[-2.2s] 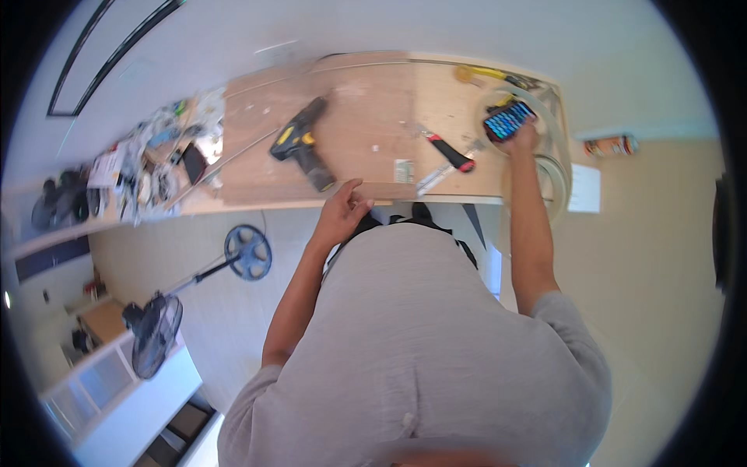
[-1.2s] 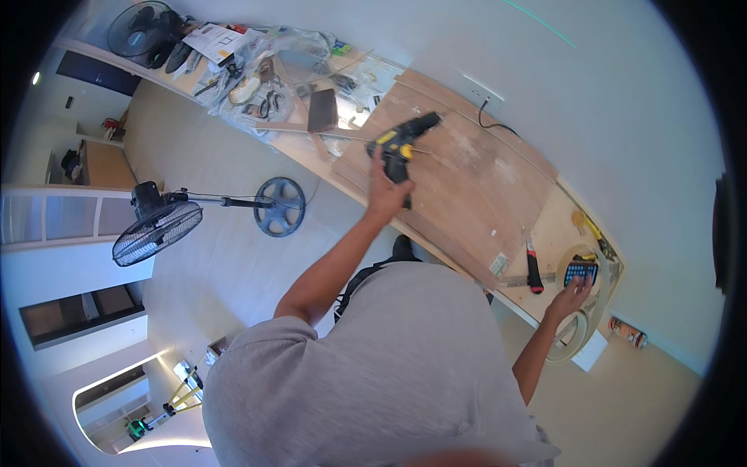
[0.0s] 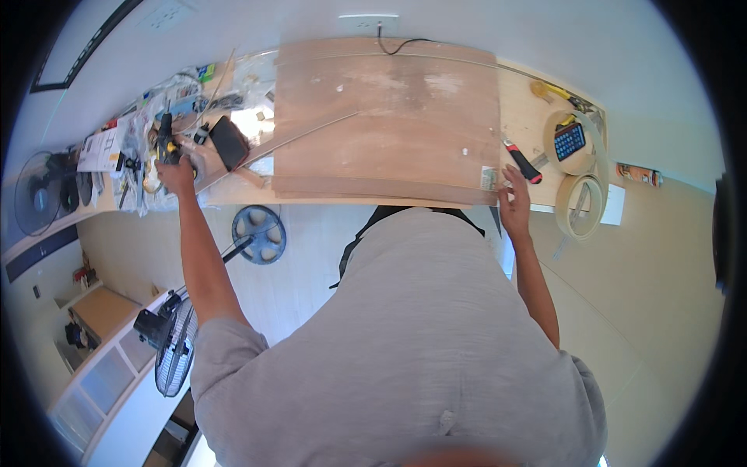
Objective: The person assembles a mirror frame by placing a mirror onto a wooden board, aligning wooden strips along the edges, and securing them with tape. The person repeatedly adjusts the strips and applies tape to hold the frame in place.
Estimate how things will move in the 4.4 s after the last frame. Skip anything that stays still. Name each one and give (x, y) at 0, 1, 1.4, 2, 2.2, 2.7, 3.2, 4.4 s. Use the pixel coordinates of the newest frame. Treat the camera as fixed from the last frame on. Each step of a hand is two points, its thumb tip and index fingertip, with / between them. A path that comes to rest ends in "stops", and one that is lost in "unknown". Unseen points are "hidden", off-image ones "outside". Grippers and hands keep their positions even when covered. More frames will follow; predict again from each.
left hand: (183, 156)/(155, 162) (307, 124)/(295, 109) (283, 74)/(269, 65) (281, 62)/(272, 57) (280, 59)/(270, 54) (279, 67)/(266, 63) (278, 66)/(267, 59) (287, 60)/(292, 48)
right hand: (502, 187)/(505, 171) (476, 81)/(486, 67) (485, 82)/(495, 68) (485, 78)/(497, 68) (485, 74)/(496, 64) (487, 88)/(497, 77) (489, 90)/(493, 80) (489, 74)/(490, 63)

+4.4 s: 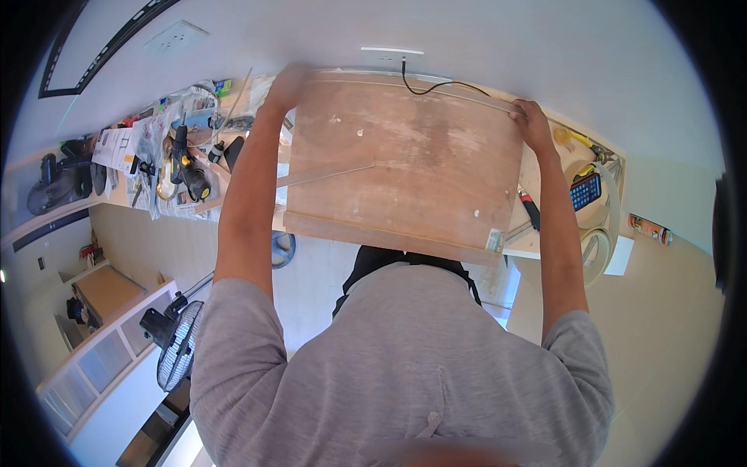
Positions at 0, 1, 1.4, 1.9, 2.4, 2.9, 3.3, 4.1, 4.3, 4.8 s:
long thin wooden strip: (409, 85) (420, 74) stops
pale wooden trim strip: (289, 182) (289, 182) (289, 182) (289, 182) (280, 178) (282, 187) (259, 176) (176, 131) (176, 125) (178, 119)
left hand: (307, 82)/(312, 69) (321, 245)/(309, 241) (301, 240)/(286, 238) (279, 223)/(264, 215) (283, 182)/(279, 163) (278, 192)/(280, 178) (248, 197)/(248, 178) (174, 140)/(175, 124) (175, 133)/(176, 118) (174, 125)/(178, 111)
right hand: (513, 114)/(515, 102) (517, 192)/(524, 170) (517, 225)/(521, 205) (495, 249)/(497, 235) (441, 266)/(441, 254) (441, 265)/(440, 254) (440, 263)/(437, 251) (420, 245)/(411, 238) (415, 246)/(408, 238) (412, 243)/(410, 235)

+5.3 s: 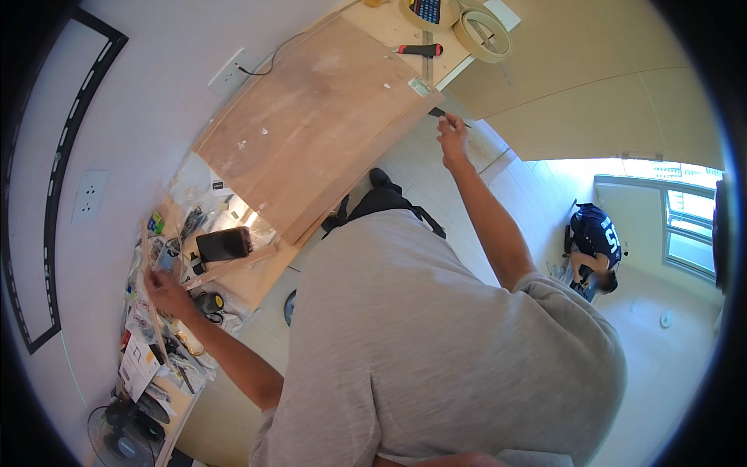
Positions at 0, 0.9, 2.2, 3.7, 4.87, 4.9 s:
large plywood board: (313, 125) (315, 122) (312, 126) (314, 120) (386, 117) (389, 113)
pale wooden trim strip: (151, 292) (152, 313) stops
left hand: (159, 269)/(151, 266) (292, 244)/(268, 246) (304, 256)/(308, 254) (304, 218)/(295, 209) (378, 228)/(367, 207) (380, 224)/(370, 202)
right hand: (440, 119)/(444, 116) (432, 115)/(428, 92) (418, 122)/(406, 132) (399, 126)/(384, 135) (494, 153)/(470, 141) (500, 152)/(476, 139)

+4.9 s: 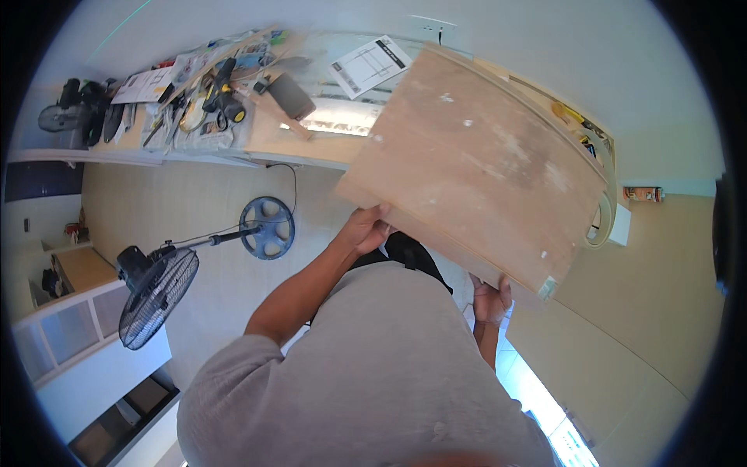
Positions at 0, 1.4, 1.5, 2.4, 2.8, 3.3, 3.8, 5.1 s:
large plywood board: (479, 167) (578, 209) (575, 206) (551, 171) (535, 158) (519, 165) (524, 161) (543, 175)
rectangular mirror with marker writing: (348, 99) (348, 99) (348, 99) (348, 99) (348, 99) (348, 99) (348, 99) (385, 100)
black smartphone with dark screen: (292, 97) (292, 97) (292, 97) (292, 97) (285, 87) (270, 88) (263, 94) (263, 94)
short flat wooden offcut: (282, 116) (282, 116) (282, 116) (282, 116) (260, 98) hidden hidden hidden
left hand: (382, 206)/(395, 191) (467, 107)/(454, 81) (469, 99)/(447, 77) (327, 129)/(300, 120) (315, 96)/(276, 88) (296, 115)/(283, 94) (297, 157)/(298, 139) (315, 129)/(282, 123)
right hand: (507, 279)/(505, 254) (575, 323)/(580, 303) (576, 320)/(581, 299) (587, 286)/(583, 262) (574, 284)/(571, 258) (552, 287)/(555, 261) (565, 285)/(567, 259) (566, 291)/(567, 268)

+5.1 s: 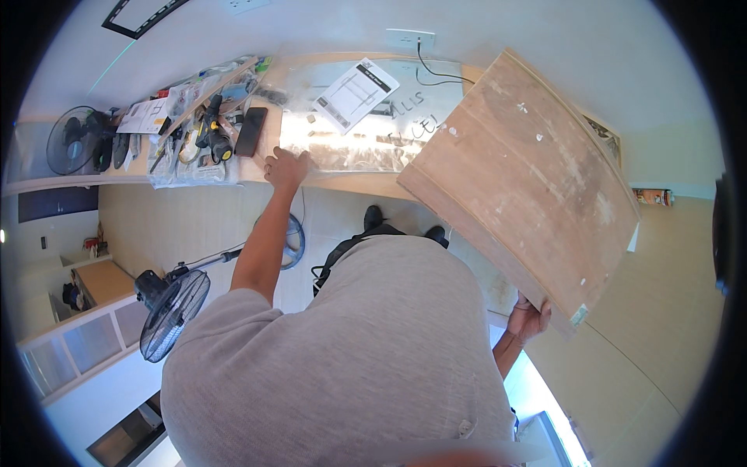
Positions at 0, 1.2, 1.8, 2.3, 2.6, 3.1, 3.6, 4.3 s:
large plywood board: (531, 187) (501, 189) (494, 206) (503, 256) (507, 244) (535, 213) (546, 205) (572, 239)
rectangular mirror with marker writing: (371, 119) (360, 118) (377, 121) (384, 124) (378, 138) (374, 140) (379, 134) (364, 89)
white instruction leaflet: (356, 95) (305, 68) (249, 85) stops
left hand: (305, 156)/(275, 152) (301, 86)/(286, 58) (391, 85)/(394, 60) (417, 99)/(423, 70) (420, 112)/(428, 86) (362, 191)/(367, 198) (364, 165)/(372, 166) (346, 81)/(349, 75)
right hand: (549, 306)/(553, 281) (510, 309)/(521, 287) (491, 332)/(506, 311) (472, 365)/(488, 351) (485, 363)/(501, 349) (548, 330)/(559, 308) (573, 319)/(577, 296) (572, 349)/(578, 328)

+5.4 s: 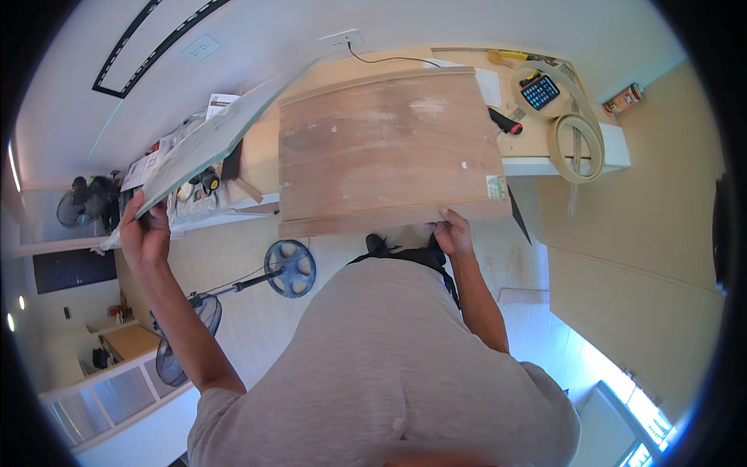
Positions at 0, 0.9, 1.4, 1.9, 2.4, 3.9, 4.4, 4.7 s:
large plywood board: (391, 149) (370, 131) (404, 123) (387, 184) stops
rectangular mirror with marker writing: (210, 138) (220, 147) (253, 146) (312, 146) (352, 133) (351, 127) (358, 123) (356, 122)
left hand: (136, 195)/(146, 184) (151, 180)/(155, 176) (196, 177)/(198, 177) (296, 177)/(298, 169) (333, 178)/(337, 177) (342, 161)/(352, 165) (347, 175)/(353, 181) (348, 171)/(353, 179)
right hand: (444, 209)/(436, 195) (405, 184)/(398, 177) (399, 190)/(392, 193) (424, 130)/(418, 130) (432, 122)/(426, 121) (430, 115)/(429, 122) (427, 113)/(442, 122) (430, 116)/(442, 131)

